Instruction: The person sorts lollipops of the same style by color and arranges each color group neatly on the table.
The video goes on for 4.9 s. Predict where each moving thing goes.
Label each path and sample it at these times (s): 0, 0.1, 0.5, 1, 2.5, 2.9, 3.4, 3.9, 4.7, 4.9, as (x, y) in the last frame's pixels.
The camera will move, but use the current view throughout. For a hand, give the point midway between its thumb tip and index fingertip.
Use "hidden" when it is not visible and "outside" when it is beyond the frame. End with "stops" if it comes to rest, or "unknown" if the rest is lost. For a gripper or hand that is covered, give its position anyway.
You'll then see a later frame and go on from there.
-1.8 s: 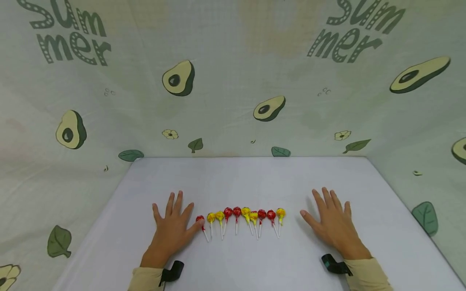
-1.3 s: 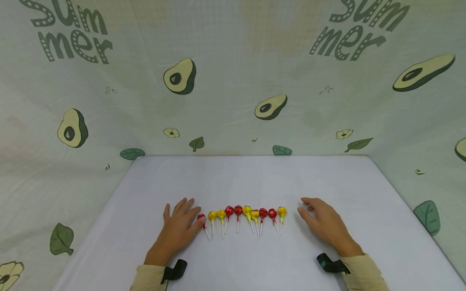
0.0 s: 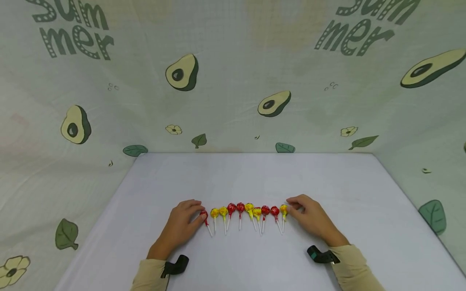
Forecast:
yellow lollipop: (284, 213) (284, 213) (284, 213) (284, 213) (286, 211) (288, 208) (291, 206) (291, 205) (289, 201) (285, 197)
right hand: (290, 208) (289, 208) (289, 210) (287, 211) (290, 209) (293, 206) (294, 203) (294, 203) (292, 199) (287, 195)

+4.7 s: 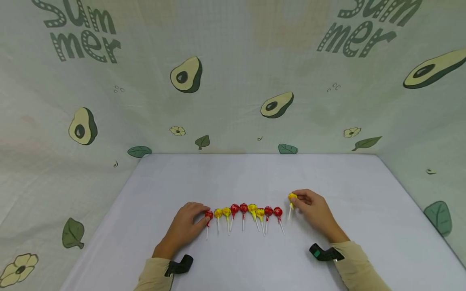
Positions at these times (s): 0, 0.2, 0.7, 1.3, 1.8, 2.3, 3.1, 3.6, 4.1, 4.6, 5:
yellow lollipop: (292, 201) (288, 198) (280, 192) (274, 186) (272, 180) (267, 175) (260, 169) (259, 169) (259, 171) stops
right hand: (295, 199) (290, 195) (283, 189) (276, 182) (273, 178) (270, 171) (263, 166) (263, 165) (261, 168) stops

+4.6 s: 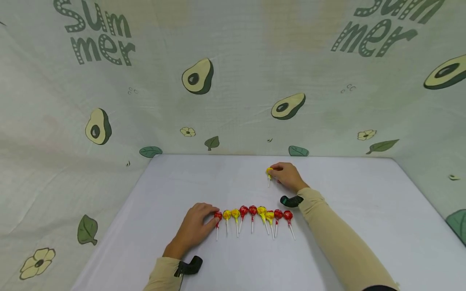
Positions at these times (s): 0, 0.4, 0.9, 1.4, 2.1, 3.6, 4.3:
right hand: (272, 172) (273, 171) (277, 172) (284, 178) (294, 193) (298, 214) (296, 216)

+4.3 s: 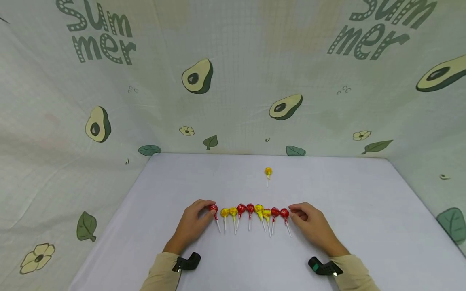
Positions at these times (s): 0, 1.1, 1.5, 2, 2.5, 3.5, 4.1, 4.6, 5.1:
red lollipop: (215, 213) (222, 212) (225, 210) (234, 202) (239, 195) (251, 186) (256, 181) (259, 178) (259, 175)
left hand: (215, 210) (222, 211) (226, 208) (234, 198) (241, 191) (254, 183) (259, 176) (261, 174) (261, 171)

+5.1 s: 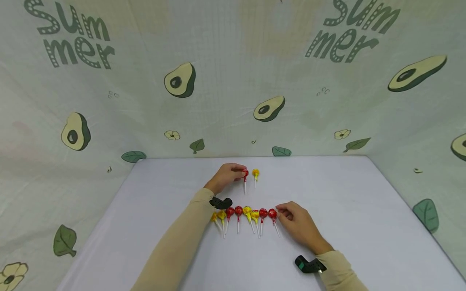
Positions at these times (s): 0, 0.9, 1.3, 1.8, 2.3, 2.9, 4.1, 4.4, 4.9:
left hand: (248, 173) (248, 172) (249, 172) (251, 172) (251, 173) (251, 172) (247, 168) (242, 166) (231, 182)

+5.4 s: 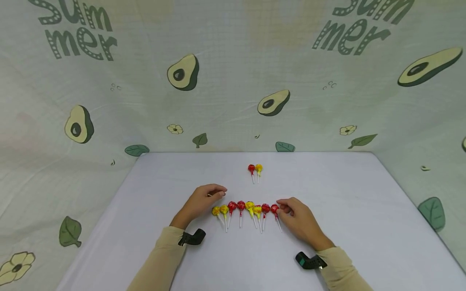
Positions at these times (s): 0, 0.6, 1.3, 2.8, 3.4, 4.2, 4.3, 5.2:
red lollipop: (275, 212) (275, 212) (275, 212) (275, 211) (276, 213) (279, 210) (279, 209) (275, 195)
left hand: (226, 194) (218, 205) (219, 212) stops
right hand: (281, 210) (280, 210) (280, 210) (278, 210) (279, 211) (281, 210) (281, 209) (276, 191)

